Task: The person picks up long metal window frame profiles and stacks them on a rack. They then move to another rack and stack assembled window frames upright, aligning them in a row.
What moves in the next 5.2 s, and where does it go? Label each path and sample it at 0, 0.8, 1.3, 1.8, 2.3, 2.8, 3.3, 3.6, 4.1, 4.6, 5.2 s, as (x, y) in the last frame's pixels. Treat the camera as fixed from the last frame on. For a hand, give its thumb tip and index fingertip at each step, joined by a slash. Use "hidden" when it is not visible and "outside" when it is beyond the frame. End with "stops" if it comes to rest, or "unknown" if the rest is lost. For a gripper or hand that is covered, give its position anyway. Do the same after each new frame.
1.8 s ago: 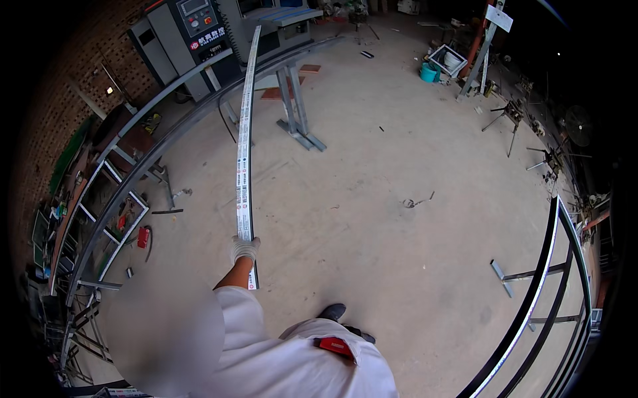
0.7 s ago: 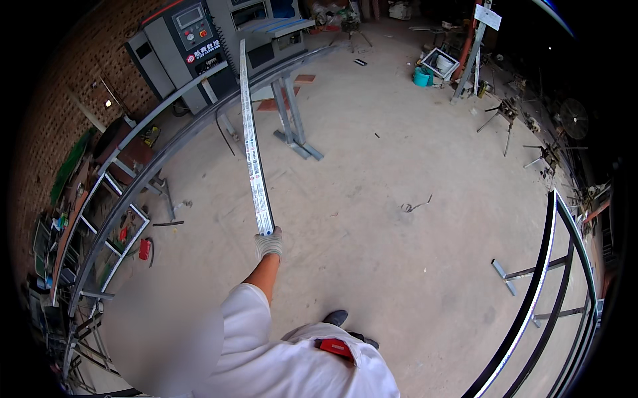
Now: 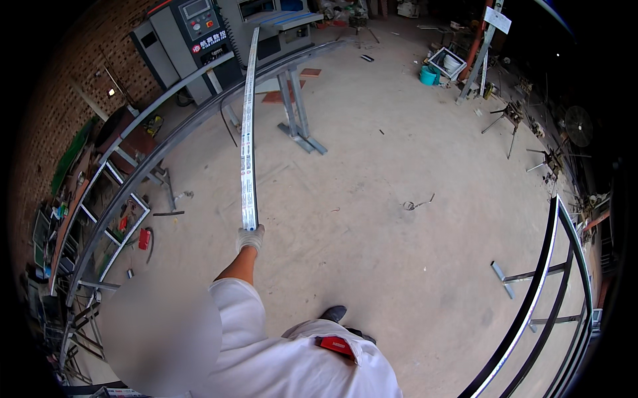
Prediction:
long metal profile with white film: (247, 134) (249, 133) (243, 120) (246, 111) (246, 111) (246, 111) hidden hidden hidden hidden hidden
left hand: (262, 228)/(248, 231) (269, 230)/(253, 232) (258, 206)/(242, 209) (257, 211)/(256, 221) (253, 211)/(262, 218) (298, 239)/(297, 248) (315, 277)/(308, 279) (379, 290)/(372, 287) outside/(370, 394) outside outside

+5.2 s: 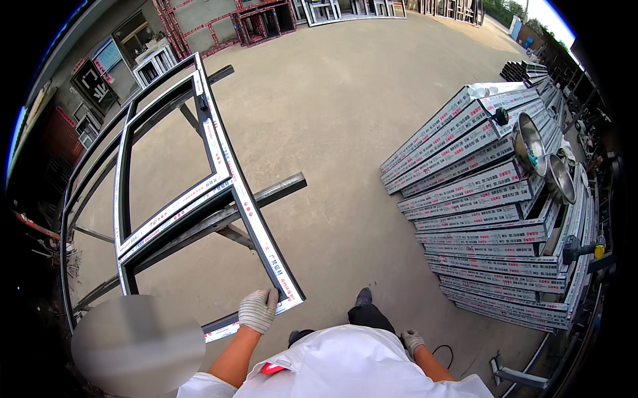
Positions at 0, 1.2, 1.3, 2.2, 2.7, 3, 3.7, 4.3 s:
left hand: (274, 293)/(271, 297) (194, 244)/(202, 250) (196, 207)/(203, 215) (279, 72)/(279, 78) (282, 33)/(282, 36) (280, 21)/(280, 24) (272, 7)/(273, 9) (256, 13)/(256, 14)
right hand: (403, 329)/(403, 332) (373, 154)/(375, 158) (364, 145)/(366, 149) (348, 90)/(350, 94) (288, 57)/(289, 59) (268, 45)/(267, 48) (253, 31)/(253, 34) (251, 26)/(252, 29)

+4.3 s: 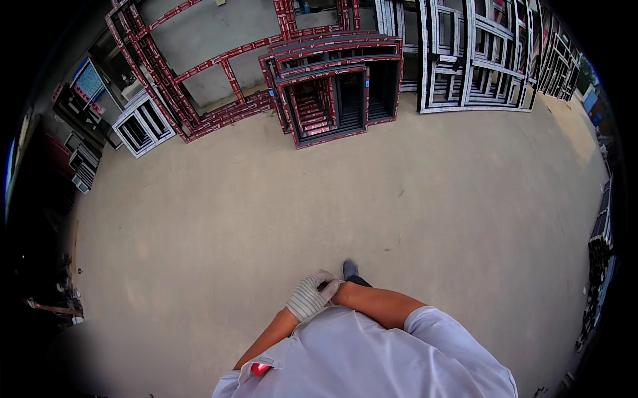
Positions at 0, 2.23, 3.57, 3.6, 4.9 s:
small grey window frame with red tape: (326, 104) (332, 101) (284, 107) (281, 108) (204, 101)
left hand: (337, 285)/(335, 285) outside (212, 151)/(213, 153) (208, 155)/(210, 158) (165, 153)/(167, 156)
right hand: (311, 299)/(312, 294) (334, 83)/(334, 88) (286, 90)/(286, 91) (283, 91)/(283, 92) (201, 88)/(202, 88)

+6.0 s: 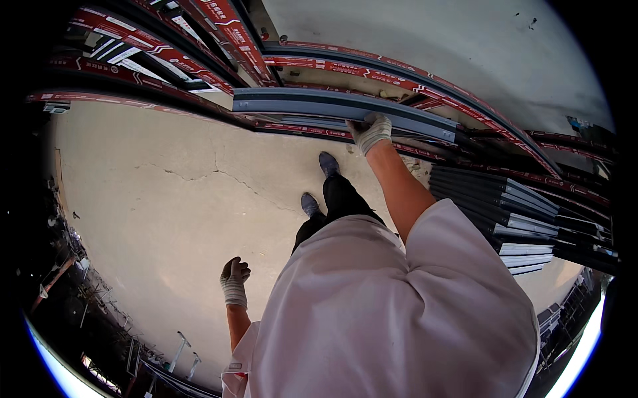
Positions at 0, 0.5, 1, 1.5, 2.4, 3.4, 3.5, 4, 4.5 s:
small grey window frame with red tape: (341, 113) (343, 105) (343, 101) (339, 92) stops
wide grey window frame with divider: (493, 265) (493, 265) (493, 265) (493, 265) (493, 265) (483, 269) (480, 267) (462, 279) (457, 301)
left hand: (237, 260)/(239, 258) (241, 255)/(243, 254) (238, 235)/(239, 235) (240, 243)/(242, 241) (262, 247)/(261, 244) (356, 276)/(350, 272) (347, 278)/(342, 274) (324, 273)/(320, 270) (397, 289)/(403, 272)
right hand: (368, 115)/(366, 115) (362, 95)/(359, 97) (363, 93)/(357, 99) (364, 184)/(363, 186) (429, 271)/(426, 271) (470, 262)/(462, 256) (471, 264)/(462, 258) (444, 278)/(436, 273) (408, 280)/(399, 275)

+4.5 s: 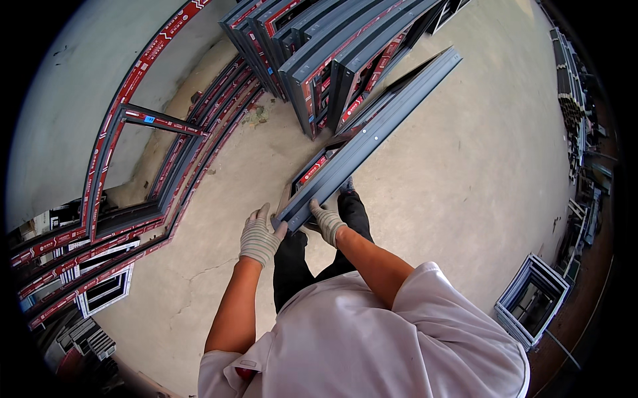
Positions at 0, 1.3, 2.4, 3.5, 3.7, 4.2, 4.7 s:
wide grey window frame with divider: (369, 139) (355, 167) (203, 239) (155, 180) (147, 175) (151, 167) (160, 146)
left hand: (283, 227)/(266, 206) (314, 222)/(295, 223) (166, 311)/(166, 315) (112, 219)/(116, 226) (103, 216)/(103, 218) (132, 236)/(128, 233) (158, 235)/(162, 236)
right hand: (314, 197)/(310, 202) (425, 128)/(407, 130) (203, 193)/(210, 199) (152, 124)/(160, 125) (147, 117)/(154, 121) (135, 126)/(147, 135) (229, 187)/(236, 194)

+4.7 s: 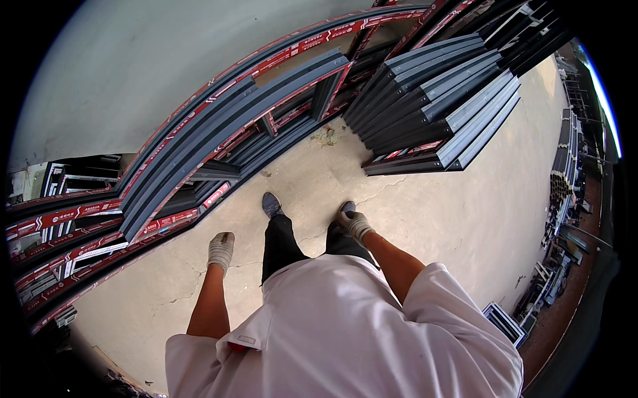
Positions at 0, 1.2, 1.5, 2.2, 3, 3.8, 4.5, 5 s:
wide grey window frame with divider: (447, 149) (447, 149) (453, 127) (466, 143) (467, 146) (406, 202) (378, 213) (378, 222)
left hand: (231, 235)/(232, 237) (374, 171)/(364, 170) (383, 198)/(376, 199) (467, 190)/(462, 163) (465, 196)/(459, 173) (359, 290)/(350, 265) (359, 281)/(351, 281) (357, 276)/(353, 269)
right hand: (338, 212)/(337, 218) (464, 165)/(453, 167) (465, 137)/(455, 141) (473, 159)/(464, 165) (489, 145)/(480, 145) (432, 214)/(422, 211) (457, 198)/(449, 191) (467, 196)/(460, 186)

